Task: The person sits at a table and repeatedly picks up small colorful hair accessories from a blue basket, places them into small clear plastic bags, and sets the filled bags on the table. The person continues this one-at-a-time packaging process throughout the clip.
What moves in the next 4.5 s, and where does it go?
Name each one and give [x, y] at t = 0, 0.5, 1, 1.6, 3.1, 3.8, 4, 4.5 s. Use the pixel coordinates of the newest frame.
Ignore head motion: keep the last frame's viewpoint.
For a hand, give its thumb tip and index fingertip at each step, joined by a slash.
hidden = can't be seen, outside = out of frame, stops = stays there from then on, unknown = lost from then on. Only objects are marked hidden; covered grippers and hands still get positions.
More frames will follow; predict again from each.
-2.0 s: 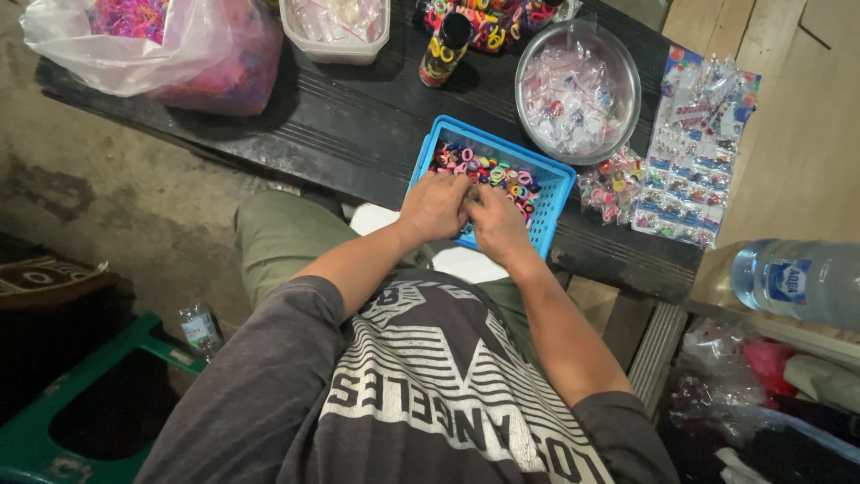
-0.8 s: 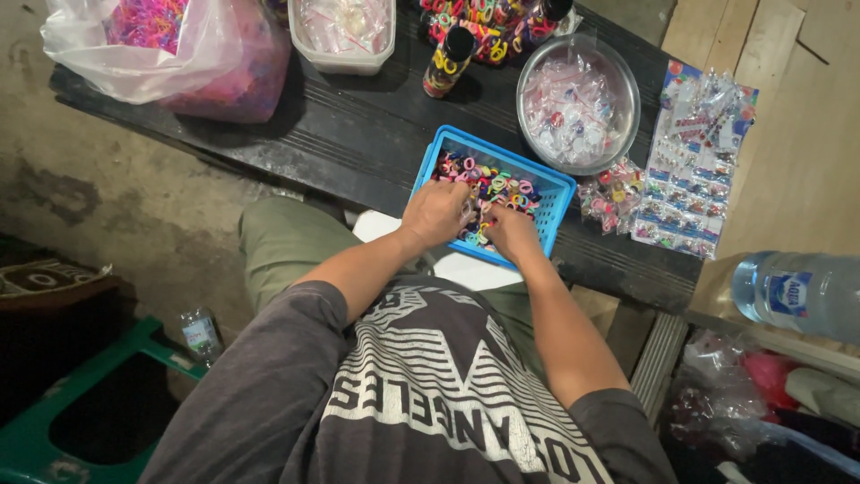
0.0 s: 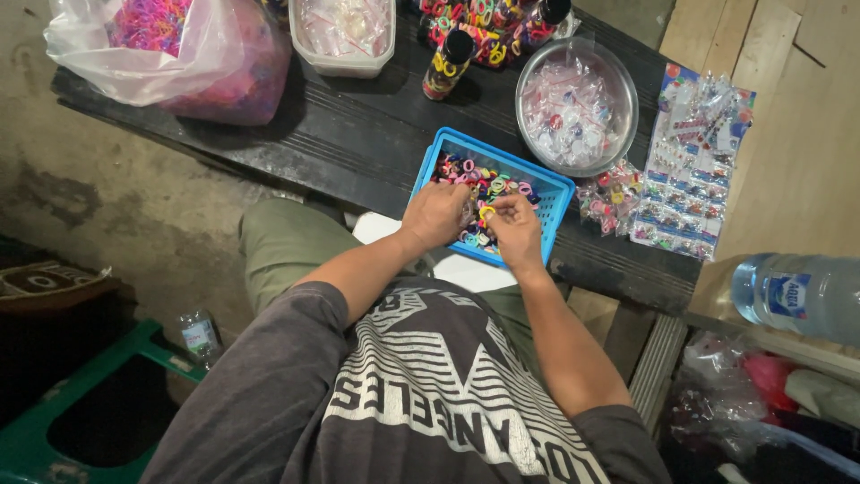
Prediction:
small clear plastic bag: [469, 212] [470, 205] [492, 195] [475, 208] [637, 196] hidden hidden hidden
small clear plastic bag: hidden hidden hidden hidden hidden hidden [588, 159] [472, 172]
left hand: [465, 211]/[459, 205] [463, 218]/[460, 202] [468, 222]/[474, 177] [470, 223]/[465, 210] [487, 199]/[482, 185] [484, 203]/[478, 187] [485, 202]/[477, 186] [493, 192]/[478, 141]
right hand: [491, 214]/[496, 204] [460, 224]/[462, 224] [505, 208]/[506, 203] [480, 217]/[477, 212] [650, 206]/[648, 202] [587, 142]/[597, 129] [579, 160]/[593, 142] [466, 226]/[468, 198]

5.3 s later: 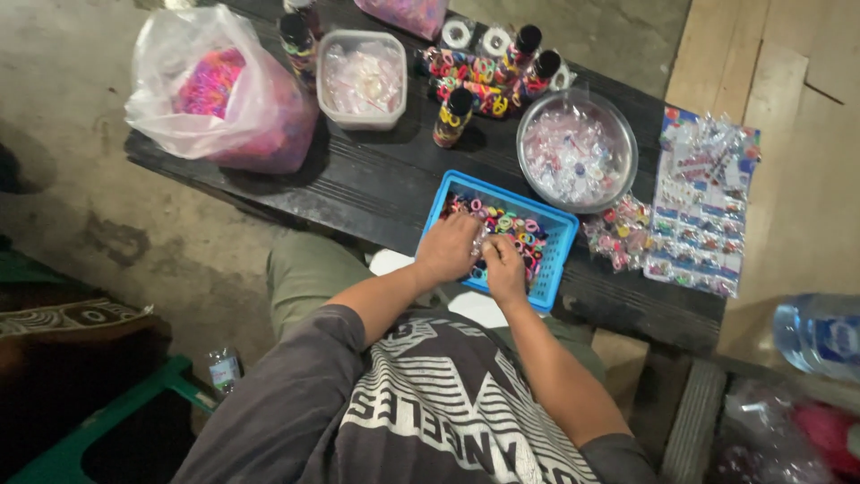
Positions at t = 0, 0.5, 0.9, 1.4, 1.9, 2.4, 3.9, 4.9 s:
left hand: [482, 244]/[476, 231] [478, 249]/[480, 239] [479, 235]/[481, 222] [495, 235]/[485, 211] [485, 241]/[482, 238] [481, 234]/[480, 235] [491, 250]/[481, 250] [482, 248]/[477, 247]
right hand: [485, 244]/[481, 244] [485, 247]/[483, 246] [482, 252]/[482, 245] [491, 248]/[486, 250] [485, 244]/[489, 244] [484, 246]/[487, 238] [490, 248]/[498, 242] [494, 241]/[502, 241]

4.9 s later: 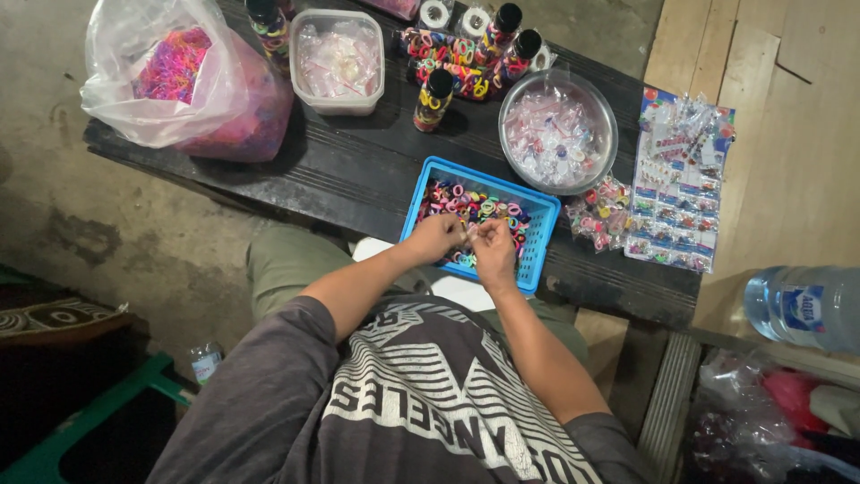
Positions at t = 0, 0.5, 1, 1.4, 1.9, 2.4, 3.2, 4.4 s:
right hand: [475, 229]/[483, 229] [469, 237]/[463, 229] [466, 237]/[468, 240] [466, 241]/[466, 238] [472, 241]/[470, 240] [465, 242]/[461, 236] [465, 256]/[458, 250] [474, 227]/[483, 227]

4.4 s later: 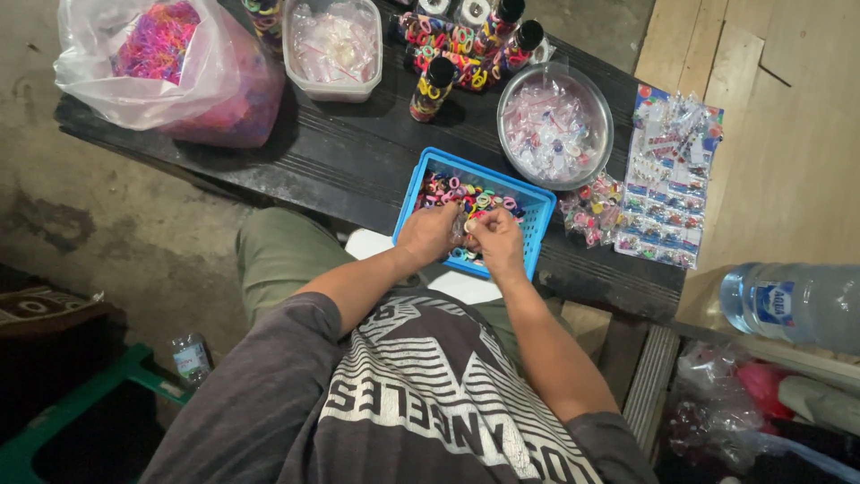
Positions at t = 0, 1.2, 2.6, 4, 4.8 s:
left hand: [464, 237]/[452, 217] [458, 236]/[451, 220] [468, 234]/[455, 223] [463, 247]/[456, 229] [480, 235]/[473, 226]
right hand: [471, 223]/[479, 222] [453, 238]/[451, 232] [490, 230]/[490, 220] [468, 236]/[464, 235] [467, 229]/[459, 227]

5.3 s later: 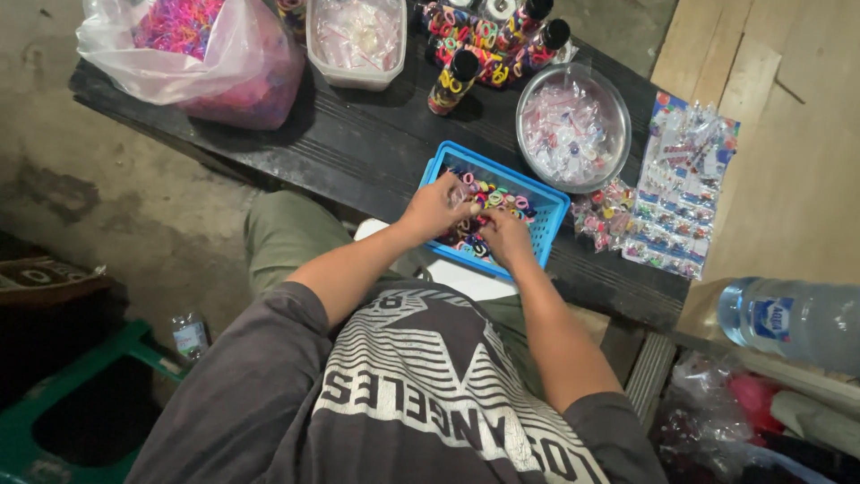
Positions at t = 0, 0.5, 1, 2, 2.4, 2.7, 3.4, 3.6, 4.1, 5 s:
small clear plastic bag: [460, 198] [466, 213] [466, 216] [468, 209] [468, 209] [468, 214] [484, 210] [486, 209] [486, 215] [479, 218]
dark blue hair tie: hidden hidden hidden hidden [500, 218] [477, 214] [487, 210] [486, 211] hidden hidden
left hand: [478, 210]/[460, 193] [474, 223]/[457, 208] [466, 220]/[456, 211] [471, 215]/[460, 207] [471, 214]/[461, 206] [464, 218]/[457, 209] [465, 228]/[476, 182] [466, 226]/[476, 191] [467, 225]/[467, 202] [465, 235]/[466, 209]
right hand: [481, 230]/[479, 214] [490, 227]/[494, 219] [478, 222]/[482, 214] [492, 236]/[496, 227] [502, 220]/[501, 216] [482, 217]/[489, 211] [500, 218]/[497, 205] [500, 214]/[497, 208] [496, 218]/[500, 220] [490, 223]/[490, 216]

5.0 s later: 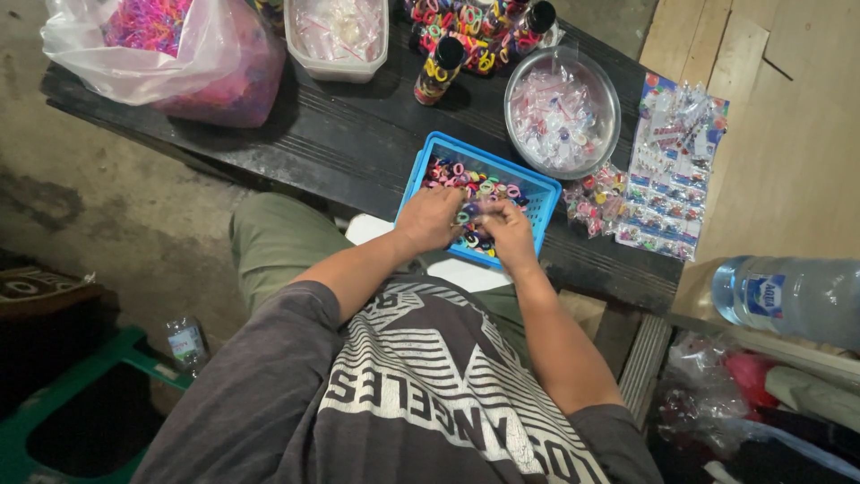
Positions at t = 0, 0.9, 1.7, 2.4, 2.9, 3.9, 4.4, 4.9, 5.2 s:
small clear plastic bag: [472, 212] [504, 201] [604, 196] [593, 213] [584, 228] stops
small clear plastic bag: hidden hidden hidden [578, 151] [509, 189] [464, 196] [471, 202] stops
left hand: [459, 230]/[458, 204] [464, 223]/[461, 198] [469, 222]/[465, 204] [472, 223]/[471, 203] [525, 227]/[514, 156] [480, 207]/[464, 184] [482, 204]/[467, 194] stops
right hand: [484, 217]/[483, 210] [521, 208]/[526, 194] [617, 199]/[631, 189] [578, 152]/[598, 141] [512, 193]/[518, 188] [480, 216]/[476, 204] [508, 209]/[509, 194] [495, 202]/[501, 195] [475, 203]/[481, 199]

